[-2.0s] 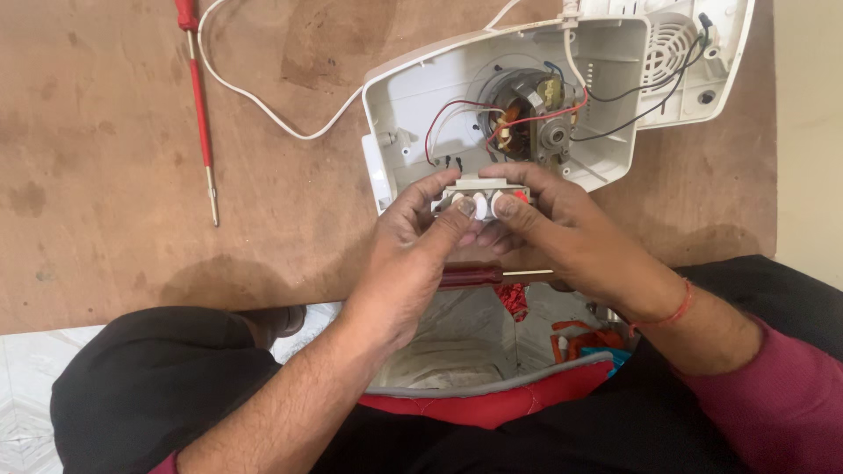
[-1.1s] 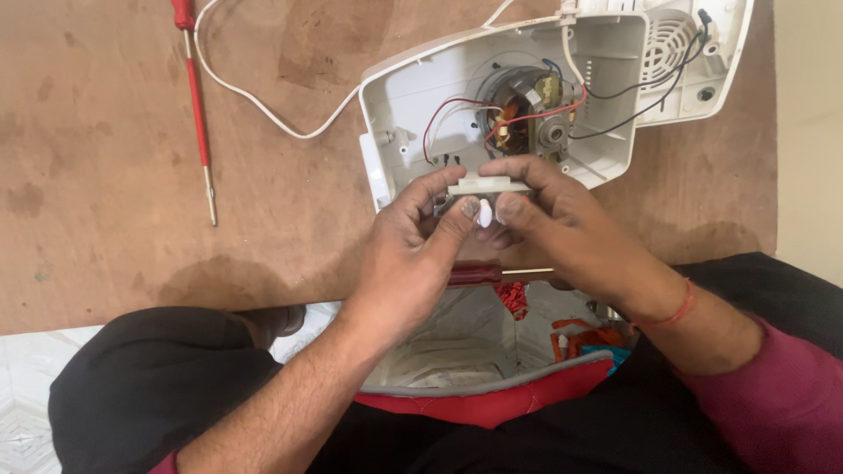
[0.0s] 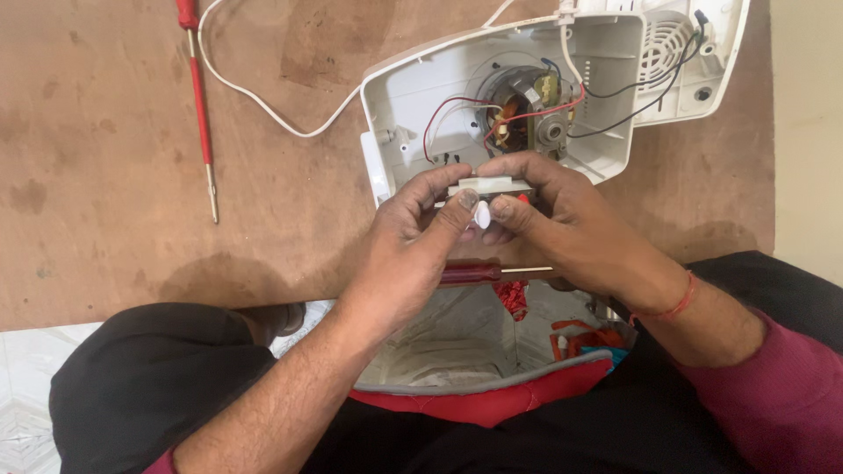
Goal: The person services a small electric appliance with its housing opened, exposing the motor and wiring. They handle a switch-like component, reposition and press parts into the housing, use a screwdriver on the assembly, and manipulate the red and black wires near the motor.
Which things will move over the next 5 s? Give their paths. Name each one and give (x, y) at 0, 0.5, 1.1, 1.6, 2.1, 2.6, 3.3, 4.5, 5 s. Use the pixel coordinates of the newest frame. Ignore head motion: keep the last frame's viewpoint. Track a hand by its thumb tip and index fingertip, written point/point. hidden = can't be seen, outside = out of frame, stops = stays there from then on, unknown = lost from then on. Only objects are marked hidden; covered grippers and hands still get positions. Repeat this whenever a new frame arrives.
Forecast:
push-button switch block: (486, 196) (475, 190) (486, 181) (473, 184) (467, 180) (449, 183) stops
left hand: (466, 201)/(470, 176) (449, 187)/(458, 165) (468, 209)/(473, 142) (440, 189)/(467, 144) (438, 192)/(455, 150) (398, 163)/(420, 127) (425, 165)/(444, 127) (454, 234)/(455, 186) (463, 235)/(465, 188)
right hand: (494, 206)/(477, 177) (517, 177)/(481, 162) (499, 183)/(489, 157) (472, 197)/(474, 168) (467, 202)/(477, 176) (472, 198)/(474, 181) (504, 161)/(495, 144) (552, 240)/(558, 234) (534, 243)/(523, 233)

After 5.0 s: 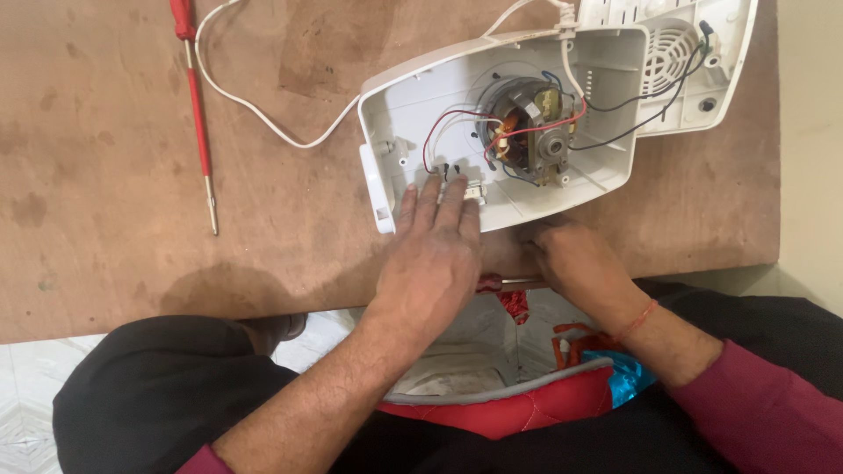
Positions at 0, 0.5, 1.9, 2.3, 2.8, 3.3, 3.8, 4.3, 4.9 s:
small metal screw: hidden hidden (512, 276) (509, 280) (506, 250) (486, 224) (481, 225) (492, 185) hidden
left hand: (464, 245)/(465, 198) (520, 281)/(514, 256) (501, 279)/(500, 262) (501, 272)/(501, 254) (504, 247)/(506, 252) (476, 217)/(485, 225) (471, 212)/(484, 228) (475, 222)/(473, 205) (464, 247)/(459, 214)
right hand: (535, 250)/(525, 239) (530, 258)/(534, 247) (510, 282)/(516, 276) (514, 274)/(523, 268) (513, 242)/(518, 237) (495, 216)/(472, 203) (490, 213)/(477, 207) (494, 176)/(493, 172) (484, 185)/(490, 174)

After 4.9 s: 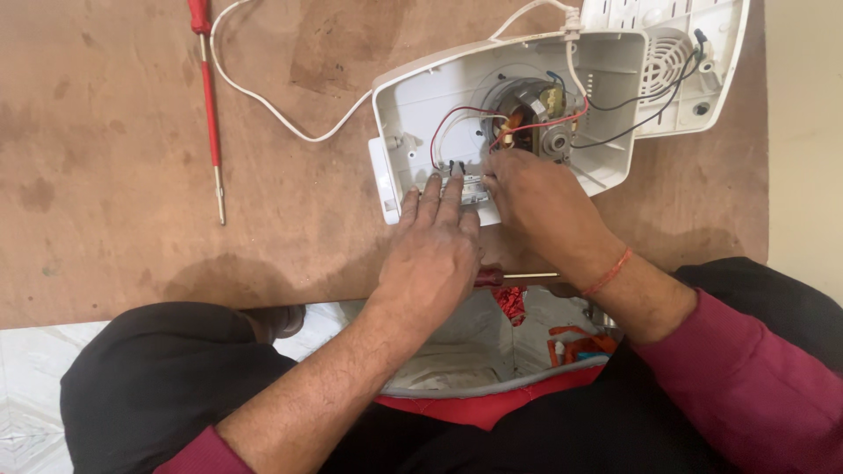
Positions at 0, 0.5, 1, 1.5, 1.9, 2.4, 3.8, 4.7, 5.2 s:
small metal screw: hidden hidden hidden hidden (497, 199) (490, 209) (477, 205) (489, 187) hidden
left hand: (465, 243)/(462, 211) (467, 243)/(464, 209) (474, 250)/(461, 214) (468, 244)/(463, 213) (487, 220)/(488, 196) (482, 216)/(477, 204) (465, 201)/(465, 214) (474, 252)/(471, 195) (471, 251)/(466, 196)
right hand: (487, 183)/(492, 173) (494, 185)/(502, 182) (501, 189)/(504, 183) (500, 195)/(505, 187) (505, 205)/(500, 205) (502, 208)/(495, 213) (481, 214)/(484, 196) (502, 198)/(500, 183) (494, 199)/(501, 196)

